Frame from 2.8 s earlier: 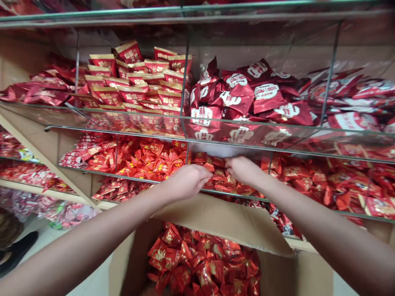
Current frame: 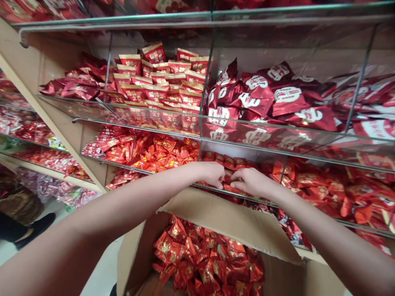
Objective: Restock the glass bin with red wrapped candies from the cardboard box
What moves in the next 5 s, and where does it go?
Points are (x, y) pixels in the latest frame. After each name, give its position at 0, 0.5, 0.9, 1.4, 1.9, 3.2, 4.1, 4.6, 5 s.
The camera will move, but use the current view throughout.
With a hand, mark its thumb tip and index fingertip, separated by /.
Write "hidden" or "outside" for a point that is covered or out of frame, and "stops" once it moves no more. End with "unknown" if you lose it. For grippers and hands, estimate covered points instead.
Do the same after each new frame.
red wrapped candy: hidden hidden hidden hidden hidden hidden (210, 272) (215, 246) (218, 254)
left hand: (222, 187)/(221, 184) (223, 181)/(224, 185) (224, 180)/(224, 183) (220, 187)/(225, 187) (218, 185)/(225, 187) (183, 292)/(205, 282) (213, 283)/(211, 245) (213, 236)/(212, 233) (214, 241)/(210, 239)
right hand: (234, 181)/(231, 181) (231, 183)/(231, 187) (232, 185)/(233, 189) (233, 187)/(234, 191) (247, 186)/(244, 192) outside/(204, 271) (223, 284)/(219, 281) (225, 247)/(225, 245) (223, 247)/(220, 246)

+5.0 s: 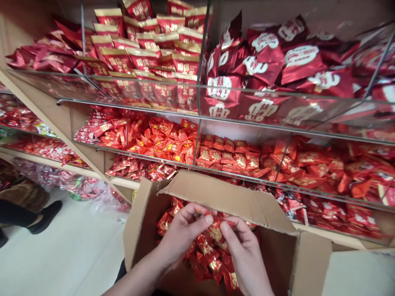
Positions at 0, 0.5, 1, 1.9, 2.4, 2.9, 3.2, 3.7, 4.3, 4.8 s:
red wrapped candy: (217, 229) (212, 216) (209, 221) (233, 160) hidden hidden hidden hidden hidden hidden
left hand: (213, 218)/(209, 217) (206, 203)/(201, 206) (211, 228)/(202, 211) (202, 230)/(199, 208) unknown
right hand: (222, 223)/(220, 223) (224, 222)/(220, 217) (214, 235)/(212, 230) (231, 161)/(233, 157) (207, 147)/(209, 146) (229, 160)/(228, 161) (229, 158)/(229, 159) (209, 270)/(202, 239) (208, 253)/(207, 241) (215, 237)/(214, 234)

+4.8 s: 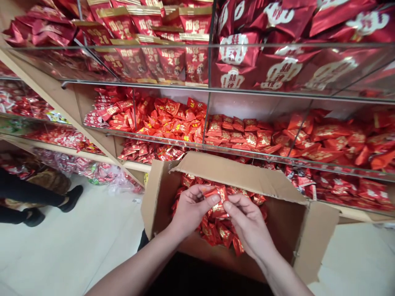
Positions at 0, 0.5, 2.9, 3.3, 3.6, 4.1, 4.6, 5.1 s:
left hand: (221, 197)/(216, 190) (210, 189)/(208, 174) unknown
right hand: (226, 205)/(225, 202) (228, 200)/(227, 201) (253, 143)/(252, 140) (251, 139)/(248, 137) (239, 140)/(235, 138) (235, 146)/(230, 147) (242, 146)/(238, 149) (239, 212)/(231, 213)

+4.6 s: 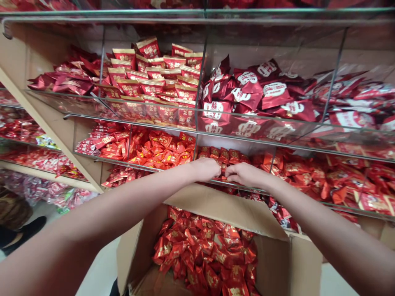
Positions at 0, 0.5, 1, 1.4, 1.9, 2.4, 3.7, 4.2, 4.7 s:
red wrapped candy: hidden hidden hidden (214, 261) (214, 234) (205, 238) hidden hidden hidden
left hand: (213, 175)/(213, 181) (208, 215)/(217, 213) (192, 278)/(200, 286) (206, 271)/(210, 239) (215, 239)/(211, 236) (214, 244)/(209, 224) (166, 194)/(171, 192) stops
right hand: (228, 178)/(226, 182) (227, 253)/(220, 253) (233, 283)/(223, 276) (228, 262)/(230, 270) (225, 229)/(223, 235) (217, 240)/(218, 245) unknown

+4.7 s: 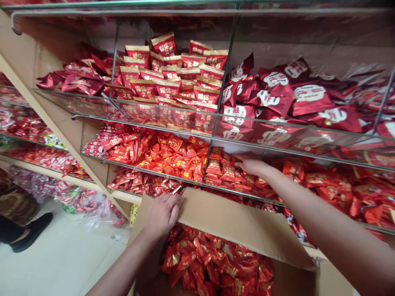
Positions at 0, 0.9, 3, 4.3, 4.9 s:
red wrapped candy: hidden (213, 290) (244, 169) hidden hidden
left hand: (177, 202)/(181, 200) (190, 269)/(198, 263) (230, 172)/(227, 168) outside (217, 293)/(218, 256)
right hand: (235, 162)/(230, 154) (221, 287)/outside (243, 163)/(244, 164) unknown

